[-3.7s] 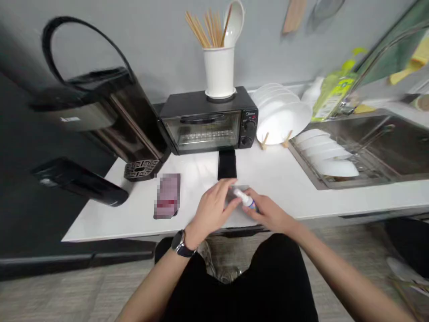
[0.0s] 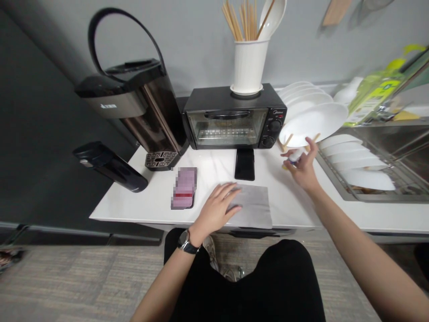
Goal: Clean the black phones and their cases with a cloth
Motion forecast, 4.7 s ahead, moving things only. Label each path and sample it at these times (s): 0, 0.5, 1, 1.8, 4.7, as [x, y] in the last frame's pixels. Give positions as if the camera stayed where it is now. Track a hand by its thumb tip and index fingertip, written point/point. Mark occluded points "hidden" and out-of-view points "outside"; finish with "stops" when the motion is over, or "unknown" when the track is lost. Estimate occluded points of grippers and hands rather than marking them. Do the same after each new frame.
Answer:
black phone: [245, 165] [245, 165] [245, 165] [245, 165] [268, 164]
left hand: [241, 208]/[244, 191] [242, 205]/[243, 185] [246, 219]/[246, 193] [243, 220]/[241, 188] [260, 181]/[256, 153]
right hand: [282, 162]/[302, 139] [269, 194]/[267, 176] [252, 220]/[246, 195] [252, 213]/[253, 187] [306, 156]/[276, 152]

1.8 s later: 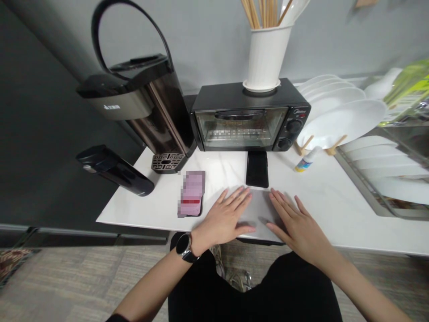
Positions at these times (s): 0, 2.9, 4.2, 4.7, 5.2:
black phone: [257, 169] [288, 172] [262, 155] [268, 172] [261, 174]
black-rimmed translucent phone case: hidden [290, 173] [284, 199] [276, 209] [248, 208]
left hand: [257, 233]/[254, 196] [277, 190]/[272, 158] [261, 173]/[252, 147] [266, 180]/[263, 162] [244, 228]/[242, 197]
right hand: [266, 225]/[269, 196] [338, 166]/[297, 157] [306, 195]/[301, 185] [294, 204]/[293, 189] [282, 204]/[283, 191]

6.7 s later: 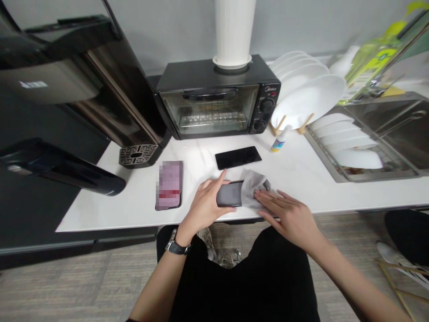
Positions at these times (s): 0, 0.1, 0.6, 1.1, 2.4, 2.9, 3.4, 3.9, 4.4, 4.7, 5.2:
gray cleaning cloth: [254, 188] [257, 184] [234, 189] [254, 180] [252, 190] [233, 188] [266, 188] [236, 192] [261, 187] [261, 187] [237, 192]
black-rimmed translucent phone case: [237, 193] [239, 193] [251, 192] [237, 192] [242, 194] [253, 191] [246, 195] [253, 190] [244, 192] [242, 193] [255, 190]
left hand: [235, 211]/[228, 168] [236, 211]/[233, 170] [235, 208]/[230, 170] [238, 209]/[232, 169] stops
right hand: [257, 213]/[252, 195] [260, 210]/[258, 189] [227, 226]/[225, 207] [237, 207]/[244, 186] [257, 219]/[252, 200] [218, 222]/[224, 197] [266, 208]/[265, 190] [218, 231]/[224, 205] [261, 201]/[262, 194] [256, 208]/[259, 194] [226, 224]/[229, 205]

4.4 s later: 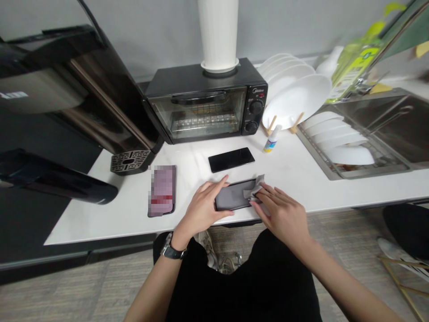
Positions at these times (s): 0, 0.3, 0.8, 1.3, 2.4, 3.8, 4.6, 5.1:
gray cleaning cloth: [254, 189] [254, 190] [231, 195] [234, 189] [255, 191] [247, 202] [257, 191] [225, 198]
black-rimmed translucent phone case: [238, 195] [236, 195] [249, 193] [249, 190] [238, 196] [237, 196] [239, 196] [248, 194]
right hand: [255, 204]/[256, 196] [251, 211]/[253, 196] [220, 229]/[224, 209] [212, 221]/[225, 196] [257, 212]/[257, 196] [250, 219]/[248, 201] [252, 213]/[254, 194] [221, 228]/[225, 207]

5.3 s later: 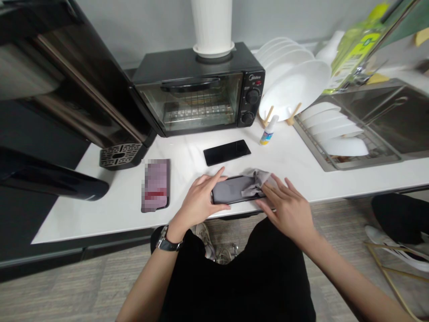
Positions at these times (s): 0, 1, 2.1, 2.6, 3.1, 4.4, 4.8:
gray cleaning cloth: [255, 182] [216, 191] [254, 182] [237, 190] [222, 192] [221, 189] [255, 180]
black-rimmed translucent phone case: [235, 190] [244, 186] [235, 189] [232, 189] [246, 185] [246, 186] [237, 187]
left hand: [230, 208]/[225, 166] [220, 198]/[224, 167] [231, 206]/[229, 167] [229, 207]/[225, 167] [218, 200]/[224, 167] [224, 200]/[226, 168] [233, 204]/[232, 167]
right hand: [252, 203]/[253, 188] [206, 216]/[212, 195] [250, 201]/[252, 181] [244, 211]/[242, 192] [208, 224]/[212, 197] [206, 222]/[213, 192] [248, 201]/[251, 178]

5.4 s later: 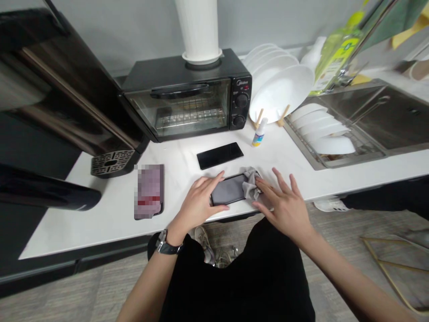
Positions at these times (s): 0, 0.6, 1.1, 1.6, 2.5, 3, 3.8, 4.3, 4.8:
gray cleaning cloth: [251, 183] [253, 187] [228, 193] [220, 192] [218, 191] [230, 187] [232, 181] [237, 181] [220, 198]
black-rimmed translucent phone case: [233, 190] [232, 189] [236, 186] [240, 187] [238, 184] [233, 186] [233, 185] [231, 183] [238, 178]
left hand: [228, 208]/[225, 170] [227, 208]/[224, 170] [224, 208]/[220, 170] [226, 209]/[221, 171] [229, 206]/[221, 169] [228, 203]/[222, 169] [227, 200]/[223, 168] [229, 202]/[222, 166] [224, 198]/[220, 166]
right hand: [250, 205]/[251, 182] [250, 206]/[252, 186] [230, 215]/[230, 193] [217, 217]/[220, 191] [220, 212]/[221, 192] [228, 200]/[230, 183] [222, 199]/[224, 183] [229, 192]/[229, 182] [219, 199]/[221, 189]

